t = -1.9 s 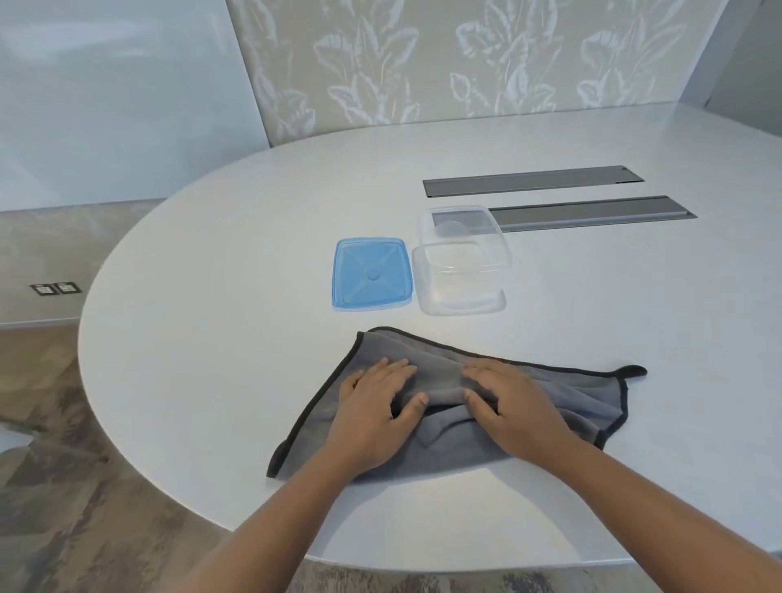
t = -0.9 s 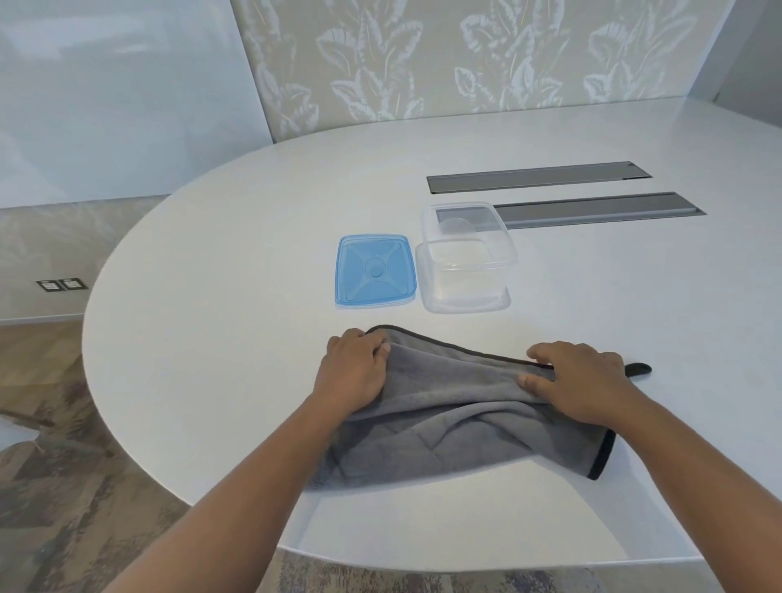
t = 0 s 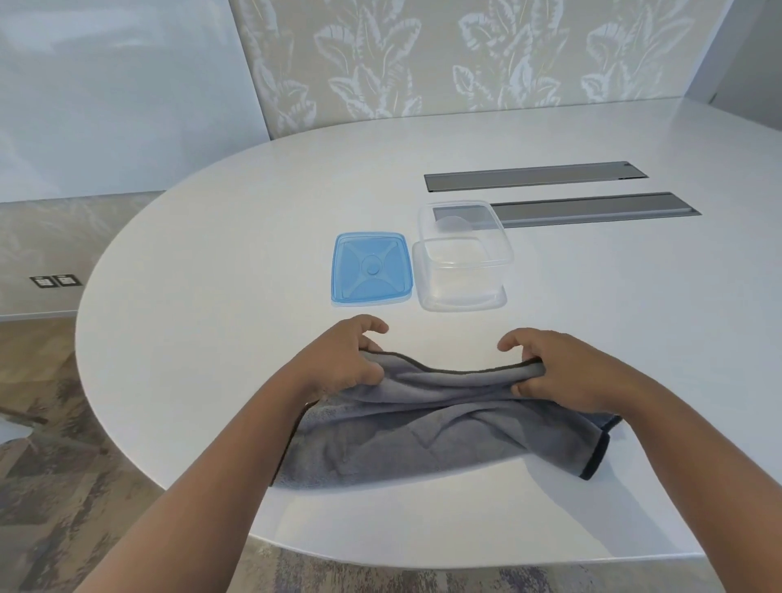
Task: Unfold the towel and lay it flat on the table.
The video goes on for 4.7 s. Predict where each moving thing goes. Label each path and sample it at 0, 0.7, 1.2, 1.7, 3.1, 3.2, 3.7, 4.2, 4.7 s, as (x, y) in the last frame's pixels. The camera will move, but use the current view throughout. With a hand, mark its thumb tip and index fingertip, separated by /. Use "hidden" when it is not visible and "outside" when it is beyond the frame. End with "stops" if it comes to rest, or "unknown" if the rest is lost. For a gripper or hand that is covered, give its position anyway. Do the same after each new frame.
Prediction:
grey and orange towel: (446, 422) (454, 395) (456, 361) (448, 412) (457, 440) stops
left hand: (374, 375)/(387, 335) (380, 407)/(381, 386) (371, 379)/(394, 357) (411, 447)/(408, 444) (434, 471)/(412, 353) (429, 474)/(418, 354) (440, 423)/(393, 356) (476, 479)/(456, 421) (487, 572)/(476, 435)
right hand: (514, 388)/(499, 355) (513, 396)/(514, 381) (525, 383)/(508, 372) (488, 412)/(501, 406) (479, 409)/(494, 341) (484, 399)/(498, 332) (476, 413)/(489, 355) (480, 420)/(489, 365) (481, 438)/(489, 372)

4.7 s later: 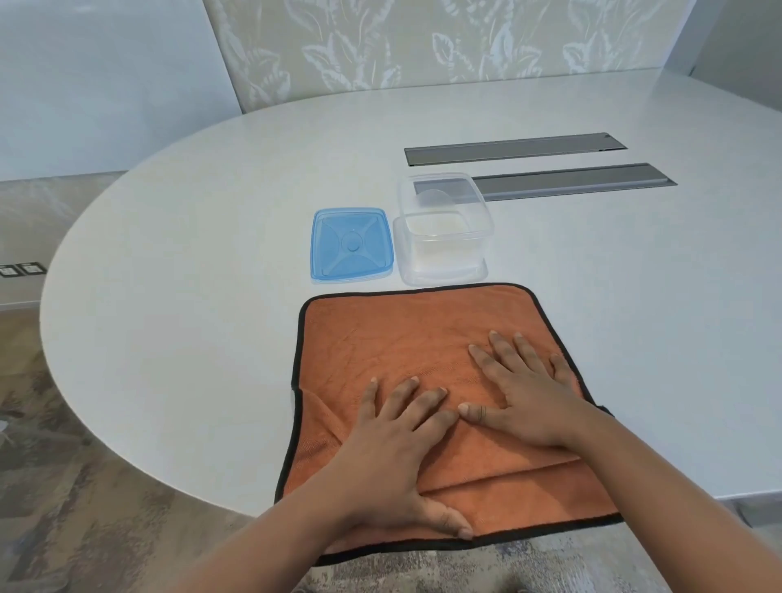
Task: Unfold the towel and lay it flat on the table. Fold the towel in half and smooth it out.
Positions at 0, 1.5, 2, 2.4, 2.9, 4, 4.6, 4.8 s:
grey and orange towel: (442, 410) (441, 409) (442, 409) (440, 409) (442, 409) (448, 431) (441, 395) (441, 382)
left hand: (469, 532)/(457, 404) (422, 358)/(401, 313) (419, 352)/(397, 312) (373, 317)/(359, 298) (325, 298)/(311, 286) (347, 395)/(339, 371) (351, 377)/(345, 339) (354, 360)/(347, 326)
right hand: (462, 407)/(470, 344) (466, 347)/(476, 307) (467, 341)/(481, 303) (480, 319)/(495, 289) (510, 293)/(520, 266) (516, 385)/(517, 365) (489, 347)/(494, 329) (483, 326)/(494, 318)

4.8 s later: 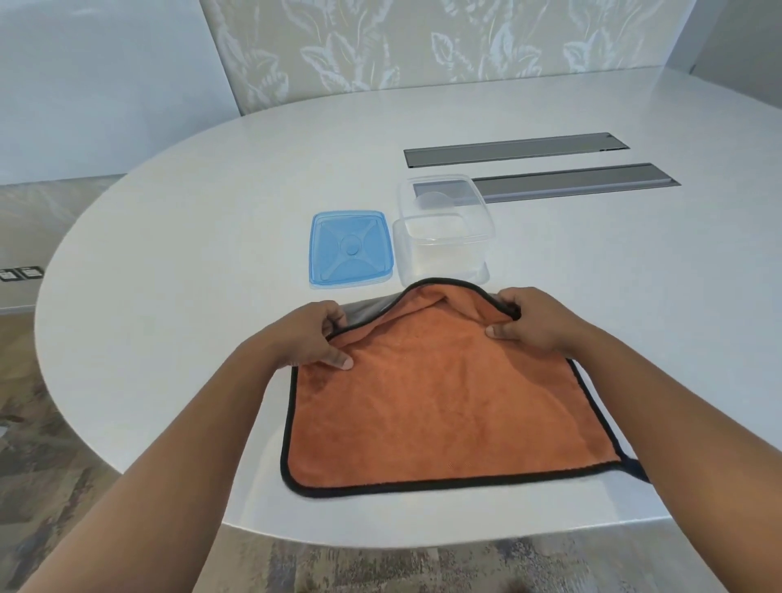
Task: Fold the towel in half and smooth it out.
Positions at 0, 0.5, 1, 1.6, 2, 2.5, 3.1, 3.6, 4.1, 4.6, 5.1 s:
grey and orange towel: (442, 389) (441, 400) (443, 403) (444, 410) (444, 413) (441, 415) (440, 415) (434, 414) (433, 411) stops
left hand: (354, 367)/(347, 333) (309, 382)/(308, 369) (320, 413)/(327, 399) (316, 441)/(335, 439) (316, 451)/(336, 444) (397, 493)/(369, 451) (435, 429)/(398, 362) (316, 337)/(310, 323) (300, 345)/(306, 334) (425, 373)/(422, 344) (413, 381)/(389, 329)
right hand: (485, 331)/(496, 323) (576, 382)/(565, 384) (569, 392)/(553, 391) (581, 441)/(570, 434) (602, 443)/(582, 436) (538, 462)/(564, 445) (494, 409)/(495, 361) (493, 352)/(488, 331) (556, 340)/(534, 318) (458, 357)/(455, 334) (468, 357)/(476, 317)

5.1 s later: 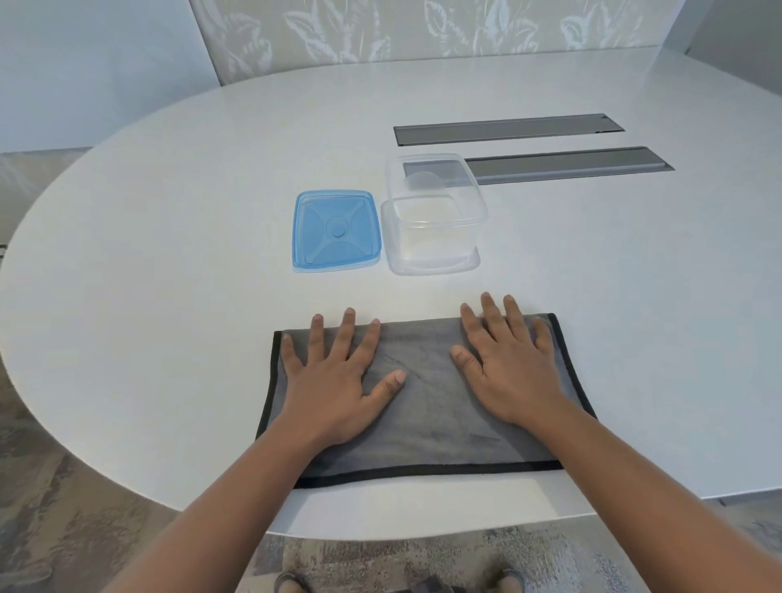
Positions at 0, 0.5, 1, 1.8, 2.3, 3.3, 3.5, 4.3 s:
grey and orange towel: (425, 397) (419, 377) (417, 374) stops
left hand: (400, 370)/(376, 315) (373, 344)/(350, 299) (337, 333)/(310, 300) (289, 324)/(279, 294) (369, 309)/(371, 295) (406, 306)/(402, 307) (391, 300)/(387, 302) (361, 339)/(346, 297)
right hand: (457, 345)/(466, 304) (455, 329)/(476, 293) (391, 368)/(407, 319) (380, 372)/(399, 322) (381, 373)/(400, 324) (382, 372)/(401, 324) (382, 371)/(401, 322) (463, 329)/(493, 294)

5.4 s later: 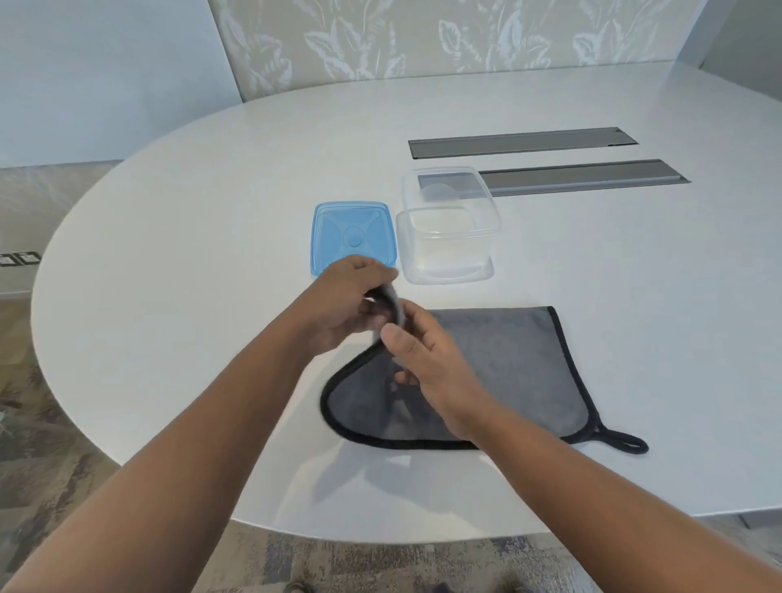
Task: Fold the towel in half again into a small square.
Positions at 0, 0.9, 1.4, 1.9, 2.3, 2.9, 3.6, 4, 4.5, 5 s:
grey and orange towel: (458, 373) (504, 365) (509, 370) (503, 367) (503, 366) (500, 372) (463, 365) (437, 359) stops
left hand: (397, 272)/(389, 283) (457, 296)/(434, 313) (468, 312)/(446, 306) (530, 442)/(507, 370) (458, 438)/(508, 379) (503, 380)/(508, 371) (479, 411)/(452, 320) (449, 400)/(427, 316) (427, 350)/(409, 312) (388, 339)/(372, 301)
right hand: (380, 328)/(380, 302) (556, 357)/(520, 318) (554, 353)/(534, 310) (555, 348)/(531, 305) (554, 350)/(525, 304) (510, 335)/(520, 296) (460, 333)/(479, 300) (435, 330)/(453, 296) (425, 344)/(432, 306) (414, 331)/(423, 291)

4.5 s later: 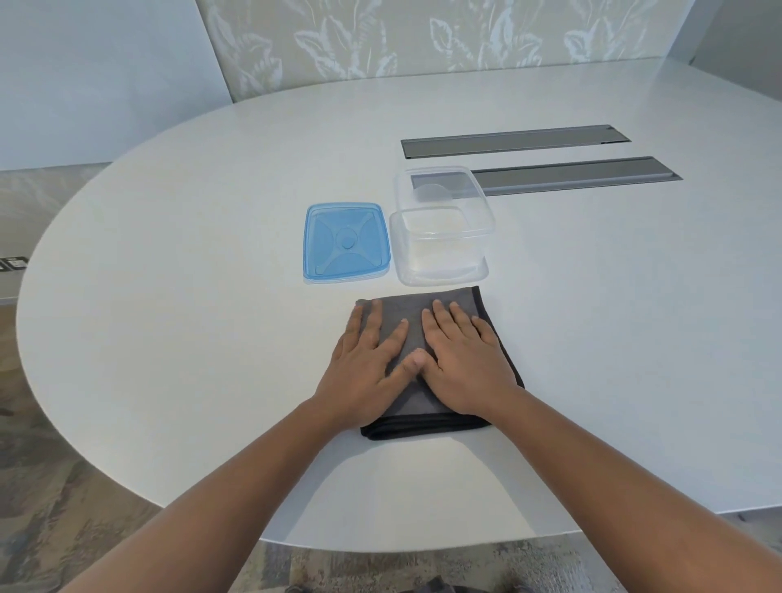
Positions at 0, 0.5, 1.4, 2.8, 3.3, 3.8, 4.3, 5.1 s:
left hand: (421, 354)/(403, 315) (382, 343)/(365, 304) (377, 338)/(390, 319) (370, 375)/(399, 346) (394, 387)/(413, 339) (373, 360)/(400, 328) (360, 386)/(389, 348) (371, 400)/(396, 373)
right hand: (420, 347)/(427, 308) (408, 335)/(416, 293) (471, 351)/(466, 307) (501, 350)/(468, 325) (501, 329)/(473, 319) (490, 348)/(479, 322) (492, 348)/(473, 336) (494, 360)/(493, 366)

